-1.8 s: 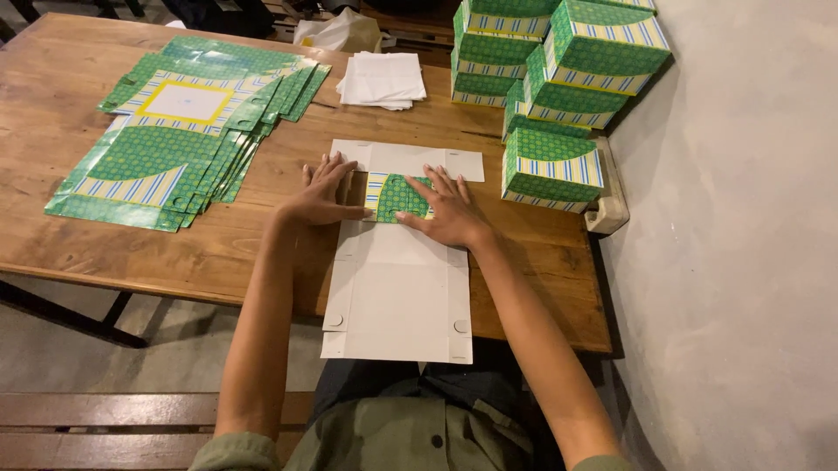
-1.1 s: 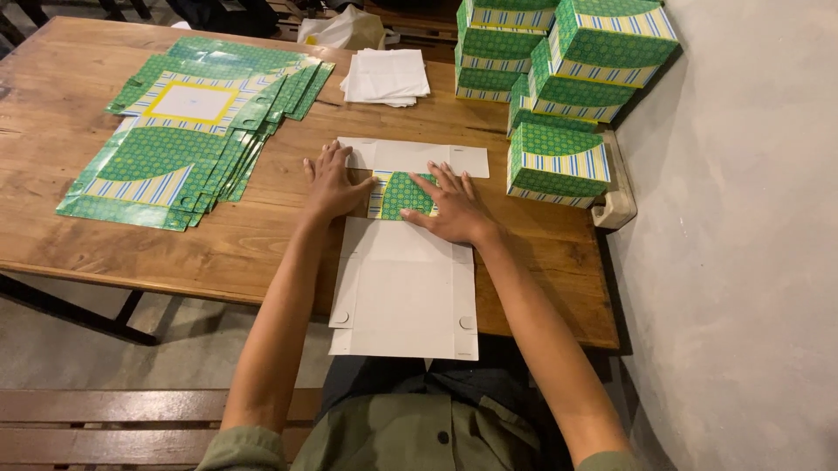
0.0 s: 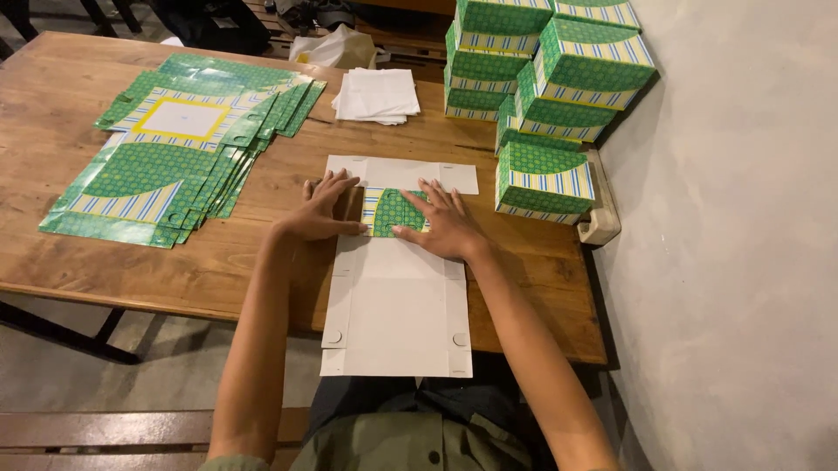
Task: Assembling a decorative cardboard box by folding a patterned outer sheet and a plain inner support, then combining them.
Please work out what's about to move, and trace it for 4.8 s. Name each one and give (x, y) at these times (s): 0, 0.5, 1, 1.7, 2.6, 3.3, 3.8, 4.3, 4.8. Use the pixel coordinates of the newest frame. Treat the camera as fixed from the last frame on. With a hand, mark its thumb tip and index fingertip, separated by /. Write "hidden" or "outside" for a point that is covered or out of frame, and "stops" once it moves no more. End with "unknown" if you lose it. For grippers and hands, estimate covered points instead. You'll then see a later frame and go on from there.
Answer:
green patterned cardboard box blank: (398, 263) (397, 262) (401, 264) (419, 257) (462, 224) (402, 238) (369, 255) (374, 255) (382, 254)
left hand: (366, 230)/(359, 180) (364, 198)/(356, 173) (376, 210)/(378, 186) (358, 161)/(355, 154) (356, 151)/(390, 156) (298, 142)/(361, 153) (310, 152)/(271, 154) (332, 177)/(307, 150) (342, 215)/(351, 184)
right hand: (390, 228)/(399, 193) (389, 228)/(399, 193) (395, 218)/(405, 190) (412, 183)/(417, 194) (430, 201)/(440, 171) (442, 195)/(448, 170) (448, 176)/(447, 187) (449, 171)/(442, 173) (417, 205)/(408, 183)

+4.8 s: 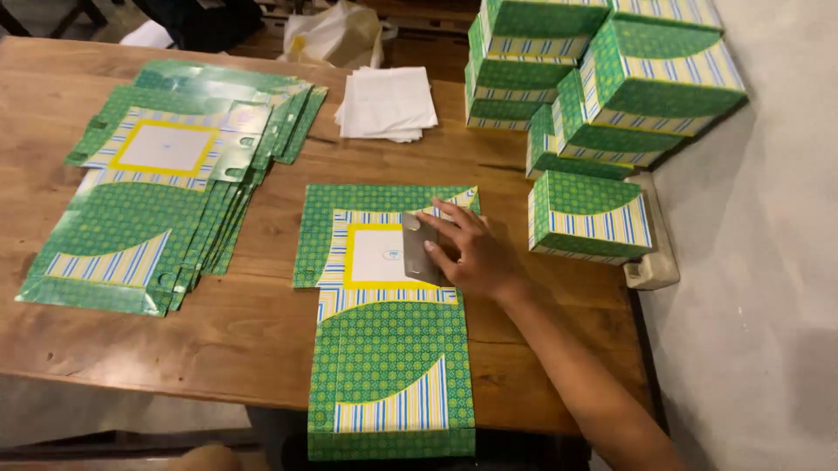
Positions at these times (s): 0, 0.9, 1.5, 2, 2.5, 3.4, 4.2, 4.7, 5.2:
green patterned cardboard box blank: (392, 311) (375, 306) (386, 302) stops
left hand: (338, 366)/(347, 308) (425, 338)/(413, 302) (458, 415)/(425, 345) (405, 249)/(390, 198) (401, 247)/(389, 205) stops
right hand: (429, 246)/(416, 218) (416, 243)/(405, 212) (428, 237)/(416, 204) (429, 229)/(420, 208) (432, 241)/(426, 212) (425, 293)/(431, 208) (431, 224)/(435, 204) (427, 263)/(438, 207) (425, 274)/(433, 211)

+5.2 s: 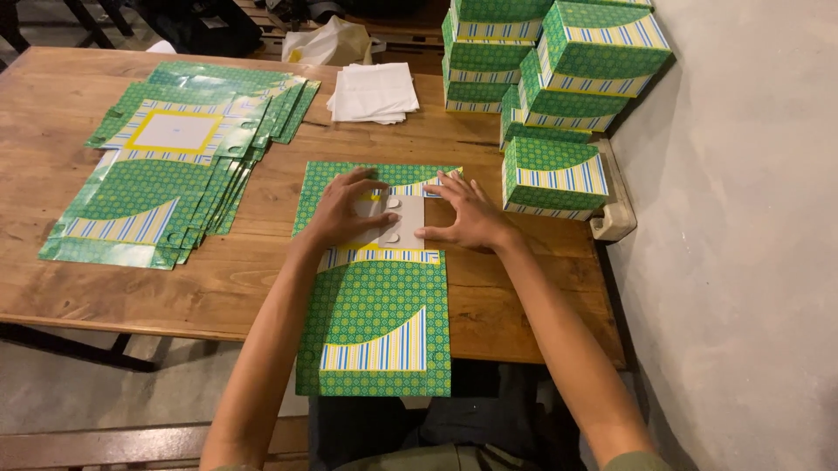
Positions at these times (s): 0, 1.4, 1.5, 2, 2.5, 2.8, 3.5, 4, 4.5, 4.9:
green patterned cardboard box blank: (378, 271) (395, 291) (396, 291) (410, 287) (414, 269) stops
left hand: (396, 216)/(387, 187) (350, 205)/(325, 184) (351, 205)/(325, 187) (351, 181)/(332, 175) (373, 210)/(354, 194) (360, 222)/(333, 196) (356, 181)/(356, 170) (381, 227)/(371, 187) (370, 204)/(353, 171) (374, 227)/(360, 180)
right hand: (414, 236)/(423, 189) (400, 235)/(404, 190) (403, 230)/(404, 192) (407, 220)/(414, 186) (424, 205)/(440, 174) (424, 205)/(441, 173) (426, 204)/(441, 173) (408, 202)/(424, 173) (403, 221)/(422, 184) (403, 221)/(423, 184)

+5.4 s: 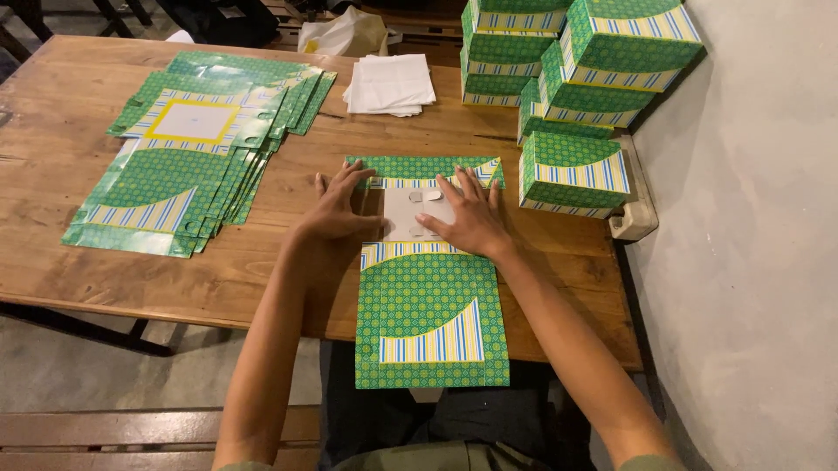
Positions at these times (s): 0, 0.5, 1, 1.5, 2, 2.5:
left hand: (387, 225)/(376, 171) (387, 195)/(370, 156) (393, 226)/(386, 176) (388, 237)/(386, 183) (386, 192)/(377, 172) (401, 260)/(393, 185)

